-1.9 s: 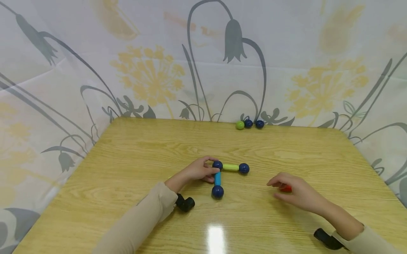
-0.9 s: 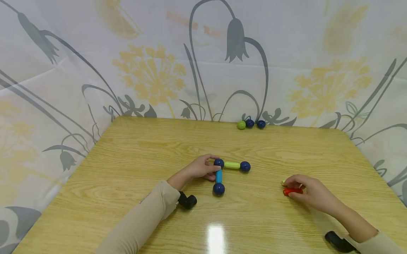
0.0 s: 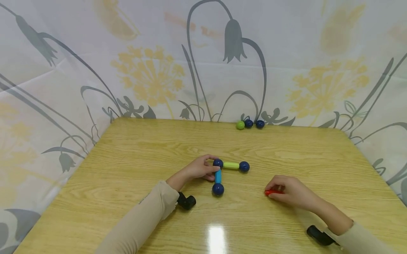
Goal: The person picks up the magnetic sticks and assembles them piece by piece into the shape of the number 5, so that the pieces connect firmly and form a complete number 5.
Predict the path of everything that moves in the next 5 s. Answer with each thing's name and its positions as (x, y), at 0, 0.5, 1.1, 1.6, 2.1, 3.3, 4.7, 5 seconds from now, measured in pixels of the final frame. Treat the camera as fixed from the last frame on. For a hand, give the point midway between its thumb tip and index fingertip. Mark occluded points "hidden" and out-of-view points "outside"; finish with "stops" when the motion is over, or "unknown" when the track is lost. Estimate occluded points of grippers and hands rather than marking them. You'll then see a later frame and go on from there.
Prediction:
red magnetic stick: (274, 192) (262, 188) (248, 188) (237, 189) (233, 191) stops
right hand: (268, 193) (256, 189) (242, 189) (232, 190) (228, 190) (245, 171) (254, 137) (258, 132)

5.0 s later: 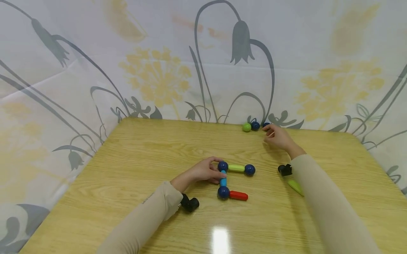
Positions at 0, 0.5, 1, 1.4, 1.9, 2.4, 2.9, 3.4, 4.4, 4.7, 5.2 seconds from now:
dark blue magnetic ball: (266, 126) (266, 126) (266, 127) (264, 132) (263, 144) (262, 153) (257, 162) (259, 170) (255, 190) stops
left hand: (226, 168) (226, 167) (226, 168) (226, 168) (226, 167) (225, 164) (226, 182) (226, 190) (227, 188) stops
right hand: (264, 134) (270, 132) (270, 132) (268, 133) (263, 144) (260, 154) (256, 163) (257, 172) (254, 193) (253, 196) (261, 190)

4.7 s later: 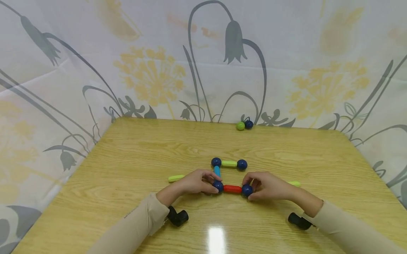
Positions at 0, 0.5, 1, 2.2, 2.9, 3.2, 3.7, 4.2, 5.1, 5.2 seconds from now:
red magnetic stick: (233, 189) (233, 188) (232, 184) (232, 181) stops
lime green magnetic stick: (294, 183) hidden hidden (277, 189) (254, 200) (249, 199) stops
left hand: (221, 185) (222, 185) (221, 181) (221, 177) stops
right hand: (247, 192) (255, 187) (271, 182) (271, 186) (250, 184) (247, 183) (247, 181) (254, 167) (252, 145) (252, 140)

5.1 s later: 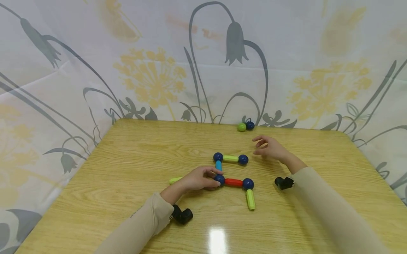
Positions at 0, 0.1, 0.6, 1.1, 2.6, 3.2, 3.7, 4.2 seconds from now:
dark blue magnetic ball: (250, 126) (250, 126) (250, 126) (250, 129) (249, 165) (252, 194) (255, 211) (255, 214)
right hand: (254, 146) (254, 142) (253, 131) (253, 131) (251, 166) (254, 194) (256, 210) (256, 215)

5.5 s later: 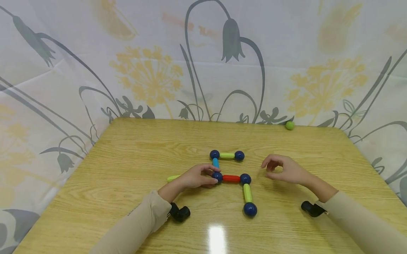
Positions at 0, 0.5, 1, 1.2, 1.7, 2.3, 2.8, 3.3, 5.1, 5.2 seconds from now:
lime green magnetic stick: (174, 178) (175, 178) (176, 178) (176, 178) (195, 188) (229, 207) stops
lime green magnetic ball: (290, 126) (290, 126) (290, 126) (290, 126) (290, 126) (290, 126) (290, 126) (290, 126) hidden (314, 130)
left hand: (220, 176) (208, 171) (182, 178) (182, 178) (200, 188) (233, 207) stops
right hand: (264, 171) (261, 170) (251, 175) (250, 176) (249, 177) (248, 177) (255, 170) (283, 152) unknown

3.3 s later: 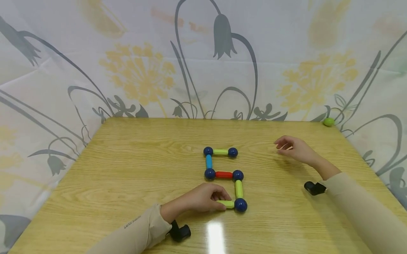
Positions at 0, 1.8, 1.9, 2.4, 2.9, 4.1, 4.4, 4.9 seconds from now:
lime green magnetic ball: (329, 122) hidden (305, 128) (279, 137) (245, 144) (216, 173) (212, 184) (208, 195)
left hand: (229, 204) (228, 206) (228, 205) (228, 203) (225, 201) (211, 171) stops

